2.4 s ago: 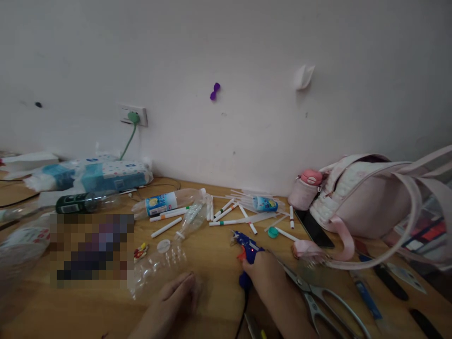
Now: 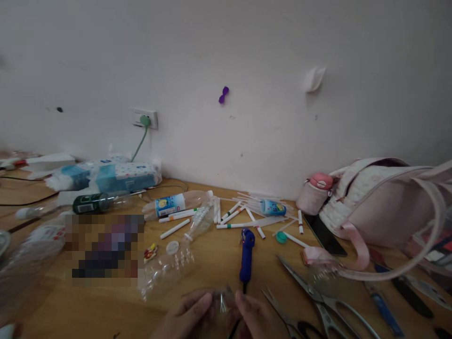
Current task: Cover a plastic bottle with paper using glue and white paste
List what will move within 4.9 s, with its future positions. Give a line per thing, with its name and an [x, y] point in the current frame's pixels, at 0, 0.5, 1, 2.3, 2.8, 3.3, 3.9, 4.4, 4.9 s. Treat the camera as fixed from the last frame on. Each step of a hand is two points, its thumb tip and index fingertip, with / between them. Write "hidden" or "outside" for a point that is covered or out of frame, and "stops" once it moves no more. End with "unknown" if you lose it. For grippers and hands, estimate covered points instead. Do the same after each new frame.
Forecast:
clear plastic bottle: [201, 220] [201, 220] hidden [223, 223] [228, 236] [241, 258] [204, 197] [217, 212] [218, 211]
small clear plastic bottle piece: [223, 303] [234, 304] [248, 306] hidden hidden hidden [257, 253] [254, 243] [261, 239]
left hand: [215, 293]/[226, 303] [212, 287]/[223, 271] unknown

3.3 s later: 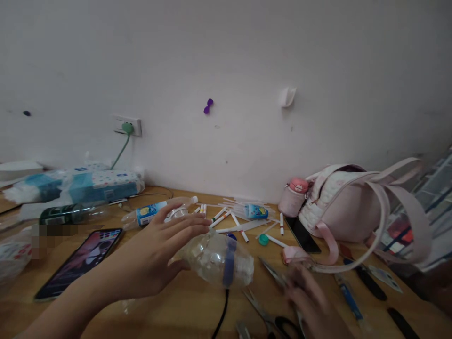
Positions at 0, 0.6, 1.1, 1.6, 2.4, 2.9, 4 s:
clear plastic bottle: [219, 260] [184, 205] [196, 218] [197, 217] [196, 219] [197, 222] [200, 227]
small clear plastic bottle piece: hidden [234, 254] [231, 245] [238, 241] [237, 246] [232, 258] [222, 270]
left hand: [185, 257]/[209, 235] [174, 205]/[186, 203] [190, 222]/[195, 210] [190, 222]/[194, 215] [189, 222]/[198, 209] [195, 216]/[209, 213] [198, 220]/[210, 221]

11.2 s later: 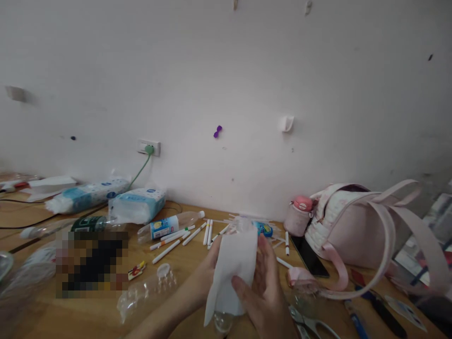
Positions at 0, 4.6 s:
clear plastic bottle: [237, 264] [208, 280]
white paper tissue: [232, 273] [256, 314]
left hand: [250, 262]/[248, 237] [239, 303]/[244, 304]
right hand: [238, 273]/[257, 243] [261, 277]/[256, 297]

